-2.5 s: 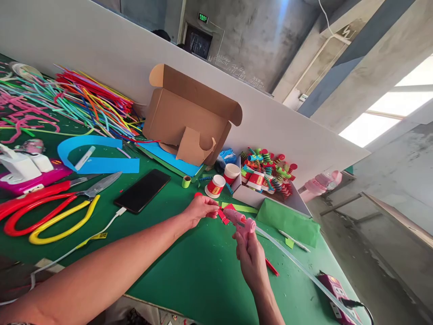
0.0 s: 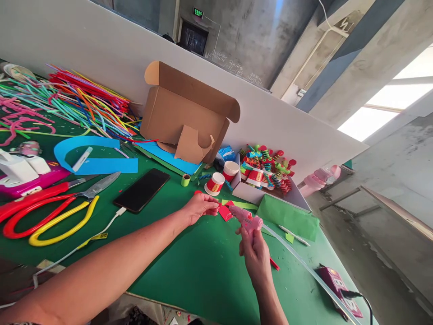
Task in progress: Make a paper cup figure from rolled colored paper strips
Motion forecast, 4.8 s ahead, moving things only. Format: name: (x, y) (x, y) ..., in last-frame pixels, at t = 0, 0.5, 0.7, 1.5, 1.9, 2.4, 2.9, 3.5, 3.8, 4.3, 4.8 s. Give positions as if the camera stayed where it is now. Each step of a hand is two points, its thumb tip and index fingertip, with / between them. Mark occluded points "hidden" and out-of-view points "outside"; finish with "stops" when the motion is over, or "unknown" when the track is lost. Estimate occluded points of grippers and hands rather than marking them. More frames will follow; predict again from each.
pink hot glue gun: (273, 235) (295, 246) (291, 258) (290, 263) stops
small red and green paper piece: (221, 209) (219, 204) (219, 205) (217, 199) (220, 200) (219, 202) stops

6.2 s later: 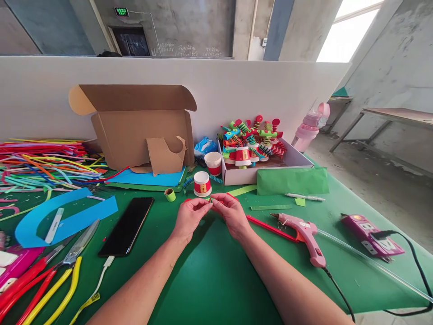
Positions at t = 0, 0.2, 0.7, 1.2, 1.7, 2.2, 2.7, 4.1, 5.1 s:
left hand: (215, 202)/(212, 206) (213, 201)/(210, 206) (211, 202)/(208, 209) (207, 202)/(208, 209) (207, 202)/(207, 208) (206, 203)/(213, 200) (207, 203)/(212, 202) (209, 207)/(212, 211) (211, 202)/(208, 206)
right hand: (212, 200)/(212, 197) (211, 201)/(211, 197) (210, 203)/(212, 200) (210, 203)/(213, 202) (210, 202)/(214, 203) (212, 203)/(210, 200) (213, 205)/(214, 199) (210, 203)/(212, 204) (208, 208)/(211, 206)

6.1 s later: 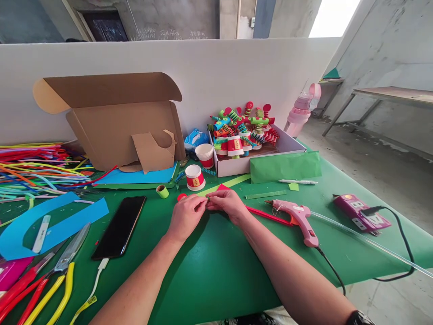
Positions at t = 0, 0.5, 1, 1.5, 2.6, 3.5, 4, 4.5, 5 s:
left hand: (204, 200)/(209, 202) (203, 198)/(206, 204) (204, 198)/(209, 200) (203, 199)/(210, 201) (202, 201)/(209, 206) (204, 193)/(205, 189) (203, 195)/(204, 191) (204, 197)/(204, 196) (205, 198)/(205, 198)

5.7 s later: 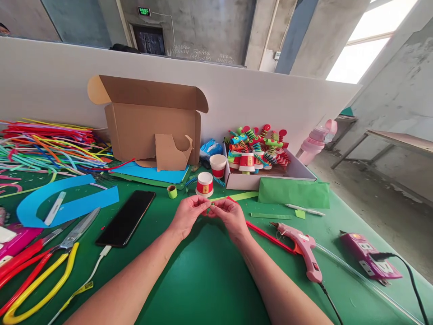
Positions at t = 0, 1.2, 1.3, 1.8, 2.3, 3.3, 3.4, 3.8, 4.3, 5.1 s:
scissors with red and yellow handles: (51, 256) (51, 256) (51, 256) (52, 266) (106, 255) (195, 236) stops
small red and green paper piece: (211, 204) (213, 203) (215, 203) (214, 203) (218, 201) (226, 197) stops
left hand: (214, 202)/(210, 205) (156, 206)/(160, 214) (99, 223)/(106, 232) (44, 270)/(55, 251) unknown
right hand: (209, 205)/(212, 206) (214, 202)/(214, 199) (215, 201)/(215, 199) (218, 204)/(215, 200) (223, 200)/(219, 196) stops

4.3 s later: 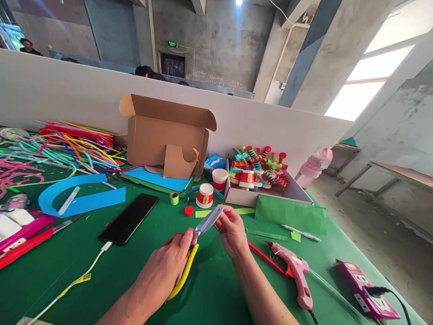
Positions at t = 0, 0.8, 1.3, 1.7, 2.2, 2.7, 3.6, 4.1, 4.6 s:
scissors with red and yellow handles: (189, 244) (189, 245) (178, 224) (184, 222) (175, 223) (182, 231) (187, 238) stops
small red and green paper piece: (221, 209) (221, 208) (198, 215) (193, 222) (197, 221) (206, 213) (218, 210) stops
left hand: (184, 249)/(195, 233) (183, 254)/(194, 236) (188, 226)/(185, 213) (194, 226)/(188, 209) (197, 220)/(181, 208) (187, 235)/(187, 218) (180, 240)/(192, 220) (177, 240)/(190, 220) (176, 240)/(189, 220)
right hand: (219, 211)/(219, 208) (219, 210)/(219, 207) (203, 220)/(202, 214) (195, 229)/(194, 221) (196, 227)/(196, 218) (209, 214)/(207, 211) (218, 213)/(215, 208) stops

